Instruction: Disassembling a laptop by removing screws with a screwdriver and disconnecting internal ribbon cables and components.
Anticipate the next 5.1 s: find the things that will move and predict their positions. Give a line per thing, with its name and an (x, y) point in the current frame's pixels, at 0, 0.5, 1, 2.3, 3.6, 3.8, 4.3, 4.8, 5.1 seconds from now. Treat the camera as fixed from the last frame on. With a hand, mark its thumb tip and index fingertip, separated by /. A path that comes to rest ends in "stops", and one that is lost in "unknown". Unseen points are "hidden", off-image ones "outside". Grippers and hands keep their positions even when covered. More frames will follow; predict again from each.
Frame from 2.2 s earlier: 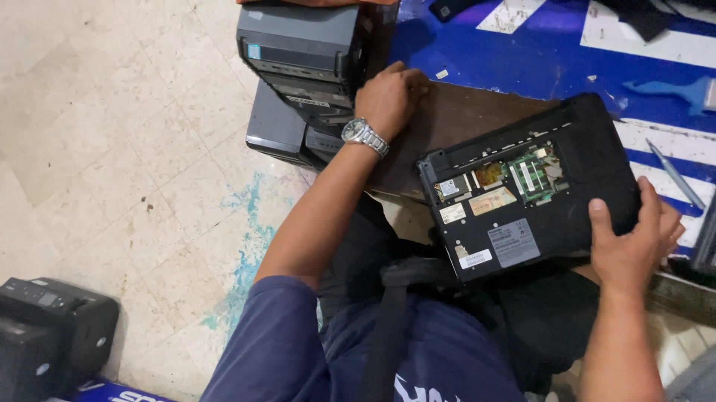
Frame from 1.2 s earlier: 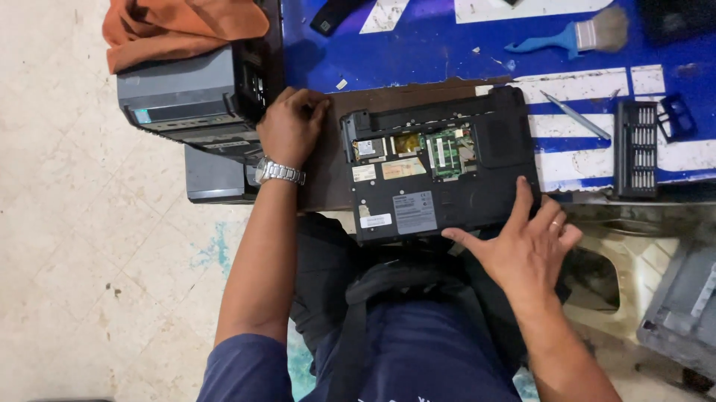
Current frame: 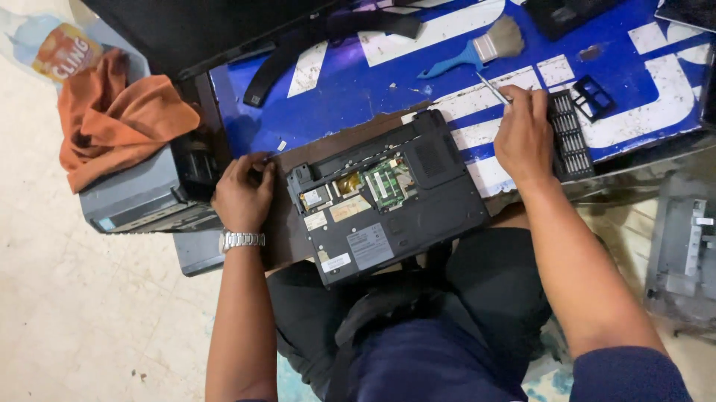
silver precision screwdriver: (500, 96) (528, 88) (525, 88) (645, 82) hidden hidden hidden hidden hidden
black screwdriver bit case: (568, 135) (568, 135) (568, 135) (568, 135) (568, 135) (568, 135) (565, 135) (568, 129) (579, 103)
small black plastic frame: (592, 98) (592, 98) (592, 98) (592, 98) (592, 98) (592, 98) (592, 98) (592, 98) (616, 84)
right hand: (512, 108)/(501, 91) (516, 93)/(515, 76) (513, 93)/(515, 75) (654, 63)/(644, 56) (569, 96)/(574, 101) (557, 97)/(568, 100) (565, 115)/(562, 107) (547, 157)/(577, 117) (565, 125)/(592, 93)

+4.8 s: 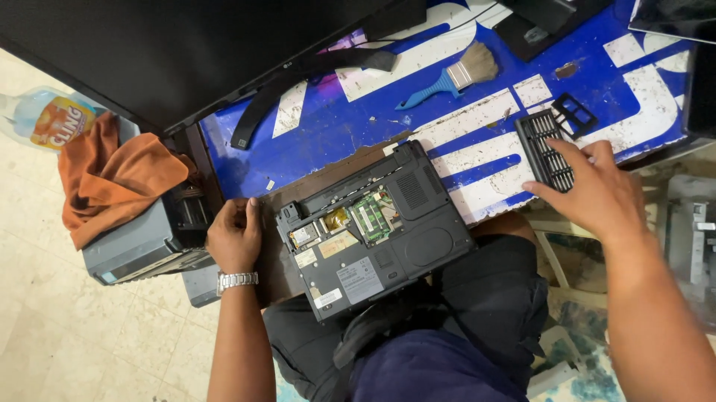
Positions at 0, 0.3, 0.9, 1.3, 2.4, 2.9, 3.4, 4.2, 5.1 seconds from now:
silver precision screwdriver: hidden hidden (507, 115) (510, 118) (419, 266) (369, 262) (382, 245) (389, 244) hidden
black screwdriver bit case: (547, 151) (556, 123) (563, 120) stops
small black plastic frame: (574, 115) (592, 103) stops
left hand: (252, 200)/(252, 213) (252, 200)/(251, 211) (250, 201)/(249, 212) (250, 199)/(247, 213) (237, 220)/(232, 213) (348, 271)/(342, 259) (338, 261)/(338, 245) (361, 253)/(358, 249) (342, 244)/(344, 230)
right hand: (524, 184)/(553, 140) (541, 150)/(566, 115) (503, 126)/(509, 103) (496, 120)/(517, 114) (401, 264)/(401, 262) (354, 266)/(351, 261) (367, 241)/(362, 236) (377, 241)/(378, 234) (383, 243)/(383, 237)

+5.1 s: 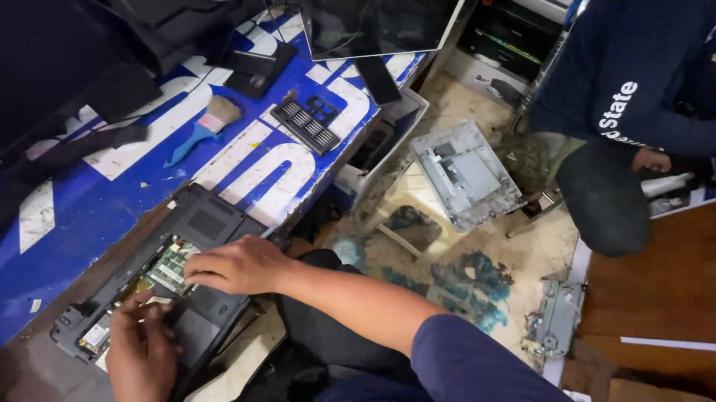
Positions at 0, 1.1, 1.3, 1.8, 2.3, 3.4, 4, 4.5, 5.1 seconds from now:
silver precision screwdriver: hidden hidden hidden (205, 251) (201, 283) (199, 289) (201, 293) (194, 269) (202, 258)
left hand: (151, 309)/(150, 295) (188, 299)/(195, 303) (167, 295)/(175, 297) (163, 299)/(167, 295) (157, 297)/(167, 299) (152, 312)/(161, 310) (145, 310)/(158, 315) (132, 308)/(146, 316) (146, 313)/(152, 305)
right hand: (190, 279)/(189, 275) (199, 313)/(201, 283) (200, 281)/(192, 278) (204, 254)/(198, 251) (200, 289)/(164, 289) (197, 301)/(190, 296) (192, 316)/(181, 301) (179, 283)/(181, 277) (184, 279)/(183, 271)

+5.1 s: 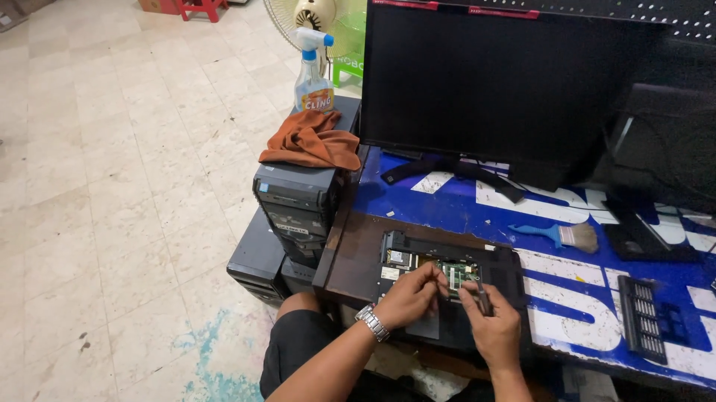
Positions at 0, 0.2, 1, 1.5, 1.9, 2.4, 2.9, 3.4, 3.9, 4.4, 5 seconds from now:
silver precision screwdriver: (483, 299) (483, 297) (475, 302) (465, 292) (462, 295) (465, 293) (463, 297) (465, 299) stops
left hand: (433, 283)/(443, 285) (430, 284)/(434, 295) (453, 290)/(448, 302) (428, 262)/(434, 277) (433, 267)/(437, 280) (434, 266)/(438, 281) (435, 270)/(433, 284) (433, 266)/(434, 284) (433, 267)/(434, 284) (440, 275)/(436, 291) (443, 274)/(446, 294)
right hand: (462, 295)/(464, 290) (459, 298)/(467, 293) (457, 299)/(461, 291) (457, 293)/(452, 273) (452, 296)/(448, 277) (458, 293)/(453, 275) stops

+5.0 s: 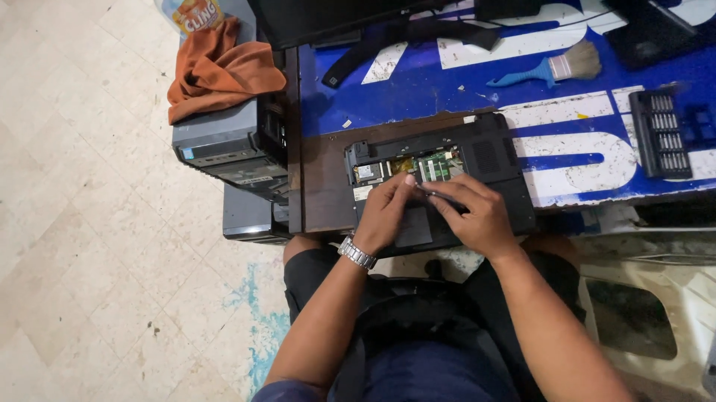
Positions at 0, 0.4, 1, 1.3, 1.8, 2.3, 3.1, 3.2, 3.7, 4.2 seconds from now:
silver precision screwdriver: (443, 198) (443, 197) (478, 185) (583, 112) (592, 109) (578, 116) (456, 184) stops
left hand: (410, 177)/(422, 196) (409, 179)/(415, 180) (411, 173)/(419, 173) (404, 177)/(418, 179) (400, 195)/(411, 186) (399, 190)/(412, 183) (422, 185)/(423, 177) (420, 182)/(421, 180) (423, 186)/(419, 187) (422, 183)/(423, 186)
right hand: (429, 195)/(420, 183) (430, 193)/(423, 181) (454, 180)/(458, 164) (579, 119)/(582, 107) (594, 108)/(593, 91) (577, 116)/(575, 102) (447, 182)/(436, 169) (447, 186)/(437, 172) (450, 184)/(435, 172) (452, 182)/(438, 171)

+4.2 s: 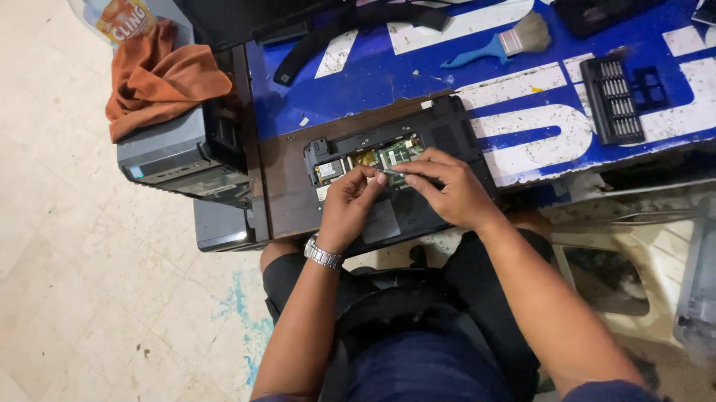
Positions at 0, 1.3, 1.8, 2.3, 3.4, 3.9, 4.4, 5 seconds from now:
silver precision screwdriver: (416, 178) (417, 173) (401, 175) (410, 178) (420, 187) (418, 179) (435, 161) (457, 143)
left hand: (382, 178)/(384, 180) (367, 170)/(382, 162) (370, 172)/(380, 166) (364, 171)/(379, 170) (379, 180)/(384, 187) (365, 171)/(381, 180) (376, 175)/(392, 182) (346, 168)/(380, 159)
right hand: (410, 173)/(394, 164) (409, 170)/(410, 162) (403, 176)/(375, 158) (406, 176)/(391, 166) (412, 184)/(392, 174) (408, 179)/(402, 169) (436, 162)/(459, 139) (464, 141)/(486, 127)

